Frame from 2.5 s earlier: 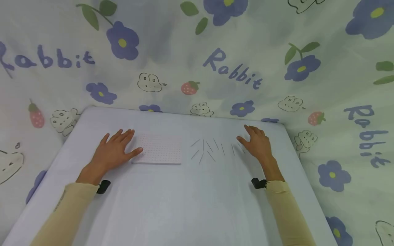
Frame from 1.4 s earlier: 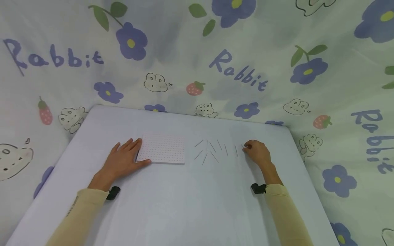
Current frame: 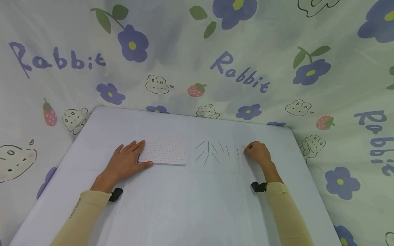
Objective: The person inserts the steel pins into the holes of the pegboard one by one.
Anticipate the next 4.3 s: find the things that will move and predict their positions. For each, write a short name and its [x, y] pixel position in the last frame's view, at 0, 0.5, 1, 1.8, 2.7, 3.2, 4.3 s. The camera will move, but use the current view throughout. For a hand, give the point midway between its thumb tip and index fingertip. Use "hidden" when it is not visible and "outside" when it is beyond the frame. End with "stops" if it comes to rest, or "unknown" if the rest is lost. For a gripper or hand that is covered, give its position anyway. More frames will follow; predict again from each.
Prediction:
thin steel pin: [244, 152] [242, 152] [225, 141] [193, 135] [184, 139] [180, 139] [178, 140]
right hand: [242, 152] [240, 151] [222, 137] [187, 129] [177, 133] [173, 135] [171, 137]

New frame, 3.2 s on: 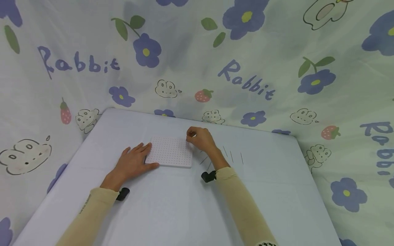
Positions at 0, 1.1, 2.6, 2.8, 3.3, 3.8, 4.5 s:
right hand: [180, 138] [177, 140] [209, 133] [216, 133] [232, 137] [237, 143] [237, 151]

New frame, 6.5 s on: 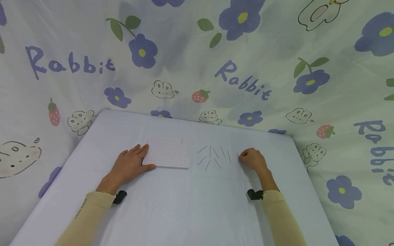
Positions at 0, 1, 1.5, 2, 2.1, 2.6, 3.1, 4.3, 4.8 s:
thin steel pin: [239, 159] [237, 160] [235, 159] [223, 155] [220, 154] [199, 147] [184, 145] [177, 146] [176, 147]
right hand: [235, 159] [236, 160] [234, 158] [221, 152] [217, 150] [194, 142] [178, 139] [170, 141] [169, 142]

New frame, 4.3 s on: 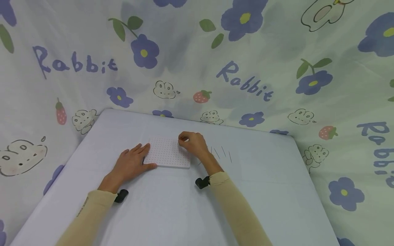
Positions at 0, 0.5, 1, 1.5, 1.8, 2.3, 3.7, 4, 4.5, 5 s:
right hand: [172, 141] [170, 141] [169, 142] [169, 143] [169, 143] [170, 144] [217, 142] [220, 144] [222, 152] [224, 155]

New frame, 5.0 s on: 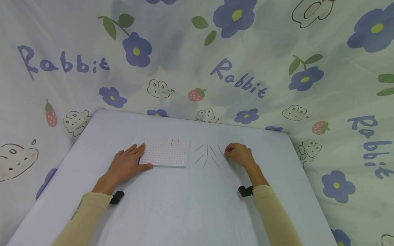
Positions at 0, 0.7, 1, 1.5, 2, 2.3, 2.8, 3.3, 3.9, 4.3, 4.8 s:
thin steel pin: [227, 156] [226, 156] [225, 155] [225, 154] [224, 154] [224, 154] [223, 153] [225, 153] [212, 144] [193, 143] [174, 146]
right hand: [220, 153] [220, 154] [220, 154] [220, 155] [220, 155] [220, 155] [220, 155] [221, 153] [205, 140] [186, 137] [167, 141]

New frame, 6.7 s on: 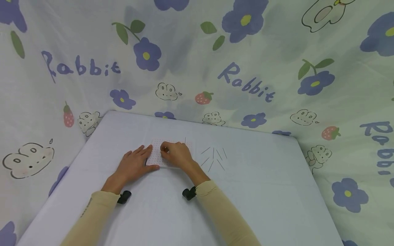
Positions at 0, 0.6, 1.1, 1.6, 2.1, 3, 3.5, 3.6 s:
right hand: [154, 152] [161, 153] [190, 145] [212, 145] [217, 150] stops

